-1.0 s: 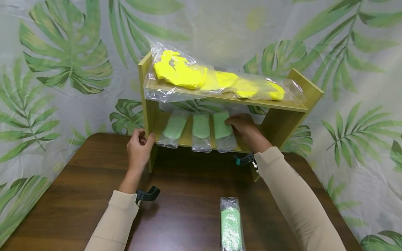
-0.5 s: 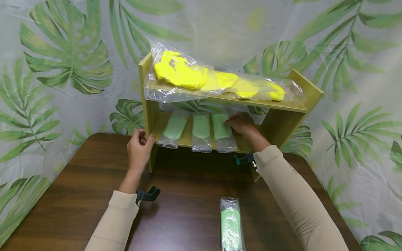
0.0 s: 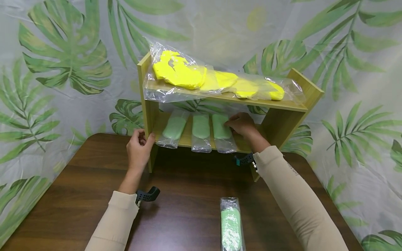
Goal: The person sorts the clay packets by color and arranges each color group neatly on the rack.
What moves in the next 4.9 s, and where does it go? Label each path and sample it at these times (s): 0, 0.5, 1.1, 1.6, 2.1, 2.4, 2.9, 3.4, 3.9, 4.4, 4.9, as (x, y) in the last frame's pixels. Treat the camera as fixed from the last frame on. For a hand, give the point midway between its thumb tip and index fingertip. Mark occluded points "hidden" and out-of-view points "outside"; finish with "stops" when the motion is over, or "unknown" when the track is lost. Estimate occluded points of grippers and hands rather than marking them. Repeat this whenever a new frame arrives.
right hand: (230, 122) (237, 129) (245, 135) (245, 157) (241, 181) (240, 192) (241, 207) (240, 216) (237, 215) (235, 216) (234, 211)

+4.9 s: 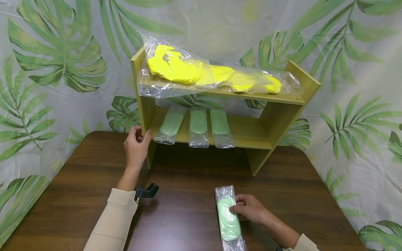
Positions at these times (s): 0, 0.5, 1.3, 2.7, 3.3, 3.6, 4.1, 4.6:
green clay packet: (229, 219) (231, 215) (248, 196) (257, 156) (252, 138) (249, 132) (247, 128) hidden
right hand: (233, 206) (236, 202) (249, 182) (259, 143) (260, 122) (256, 118) (252, 115) unknown

